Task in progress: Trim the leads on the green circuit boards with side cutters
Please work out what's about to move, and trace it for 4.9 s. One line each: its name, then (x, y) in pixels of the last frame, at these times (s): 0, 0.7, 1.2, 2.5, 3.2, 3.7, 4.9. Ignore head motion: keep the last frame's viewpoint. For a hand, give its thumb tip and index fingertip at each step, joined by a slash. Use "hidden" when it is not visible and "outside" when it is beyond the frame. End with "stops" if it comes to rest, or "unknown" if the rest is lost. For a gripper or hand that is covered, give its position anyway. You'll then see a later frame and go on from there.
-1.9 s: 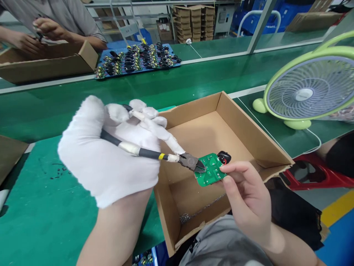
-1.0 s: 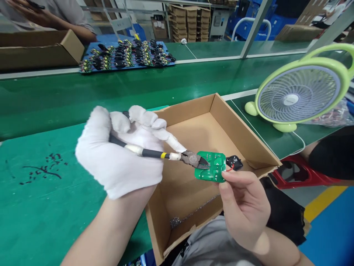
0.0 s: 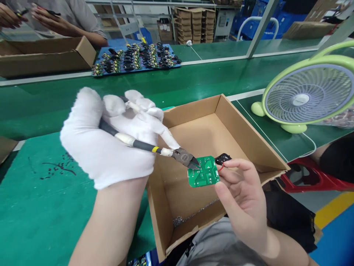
side cutters with taped black handles: (152, 148) (156, 153) (156, 152) (158, 154) (159, 154) (152, 148) (159, 160)
green circuit board with wired black part: (204, 171) (203, 172) (201, 171) (203, 168) (203, 168) (201, 168) (216, 156)
left hand: (92, 88)/(107, 122) (97, 96)/(108, 132) (98, 97)/(108, 132) (98, 98)/(111, 134) (104, 96)/(112, 133) (101, 94)/(102, 120) (47, 94)/(99, 140)
right hand: (217, 179)/(226, 167) (216, 180)/(224, 173) (214, 179)/(219, 173) (214, 177)/(220, 173) (213, 177)/(217, 174) (214, 172)/(218, 170) (224, 167)/(230, 164)

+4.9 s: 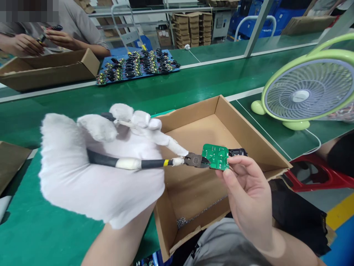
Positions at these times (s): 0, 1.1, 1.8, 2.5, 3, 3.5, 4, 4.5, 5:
side cutters with taped black handles: (160, 163) (160, 164) (161, 159) (150, 151) (158, 153) (160, 153) (159, 154) (141, 149) (142, 151)
green circuit board with wired black part: (215, 157) (216, 159) (214, 160) (207, 174) (208, 180) (209, 184) (207, 185) (198, 181) (189, 194)
left hand: (57, 108)/(104, 147) (67, 117)/(111, 149) (95, 115)/(115, 148) (102, 103)/(103, 120) (127, 109)/(132, 124) (133, 109)/(134, 123) (125, 102)/(124, 122) (97, 101)/(94, 121) (95, 99)/(90, 119)
right hand: (224, 167)/(230, 164) (225, 170)/(232, 164) (219, 175)/(229, 169) (223, 169)/(220, 166) (222, 169)/(218, 167) (222, 170)/(217, 169) (221, 171)/(217, 170) (212, 187)/(204, 178) (201, 199)/(187, 200)

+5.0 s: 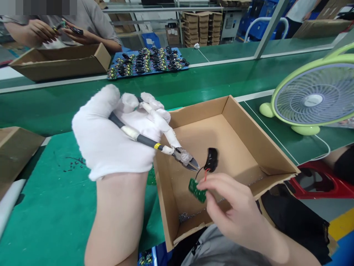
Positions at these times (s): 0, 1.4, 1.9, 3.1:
side cutters with taped black handles: (155, 144) (165, 146) (167, 145) (172, 146)
green circuit board with wired black part: (197, 190) (211, 176) stops
left hand: (117, 91)/(112, 109) (132, 84)/(137, 109) (134, 85)/(143, 112) (143, 85)/(149, 115)
right hand: (209, 195)/(196, 195) (225, 169)/(223, 163) (226, 167)/(223, 163) (226, 169)/(225, 164)

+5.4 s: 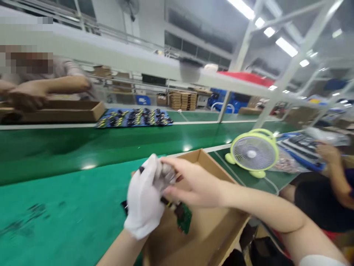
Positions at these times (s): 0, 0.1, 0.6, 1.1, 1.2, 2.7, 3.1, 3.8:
side cutters with taped black handles: (168, 202) (163, 202) (138, 197) (141, 196) (140, 197) (167, 199) (170, 193) (162, 188)
green circuit board with wired black part: (184, 218) (183, 221) (179, 214) (183, 216) (183, 216) (181, 215) (182, 216) (178, 212)
left hand: (157, 152)/(153, 179) (148, 147)/(148, 177) (108, 151)/(110, 175) (112, 150)/(114, 173) (112, 149)/(112, 174) unknown
right hand: (161, 197)/(156, 162) (167, 192)/(164, 158) (175, 263)/(167, 190) (169, 246)/(171, 206) (169, 250)/(171, 208) (163, 189)/(150, 164) (165, 191)/(157, 174) (154, 191)/(151, 176)

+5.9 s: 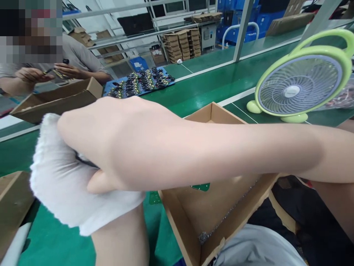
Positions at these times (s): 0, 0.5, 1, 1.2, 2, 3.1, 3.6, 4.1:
side cutters with taped black handles: (88, 161) (115, 158) (137, 155) (139, 154) (146, 157) (149, 158) (138, 142) (127, 159)
green circuit board with wired black part: (201, 186) (198, 178) (195, 171) (183, 168) (189, 171) (191, 174) (191, 155) (191, 155)

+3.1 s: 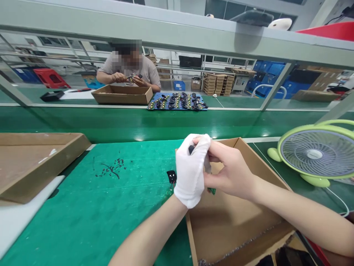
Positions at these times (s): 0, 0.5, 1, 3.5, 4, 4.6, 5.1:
side cutters with taped black handles: (204, 163) (204, 150) (187, 158) hidden hidden (201, 179) (208, 183)
green circuit board with wired black part: (211, 191) (216, 174) (216, 174) (237, 201) (237, 204) (241, 204) (243, 206)
left hand: (210, 135)/(209, 147) (219, 123)/(213, 128) (191, 112)/(189, 127) unknown
right hand: (198, 171)/(206, 169) (198, 156)/(193, 132) (219, 178)/(209, 166) (239, 214)/(240, 197) (239, 216)/(240, 198) (241, 213)/(245, 198) (243, 211)/(245, 193)

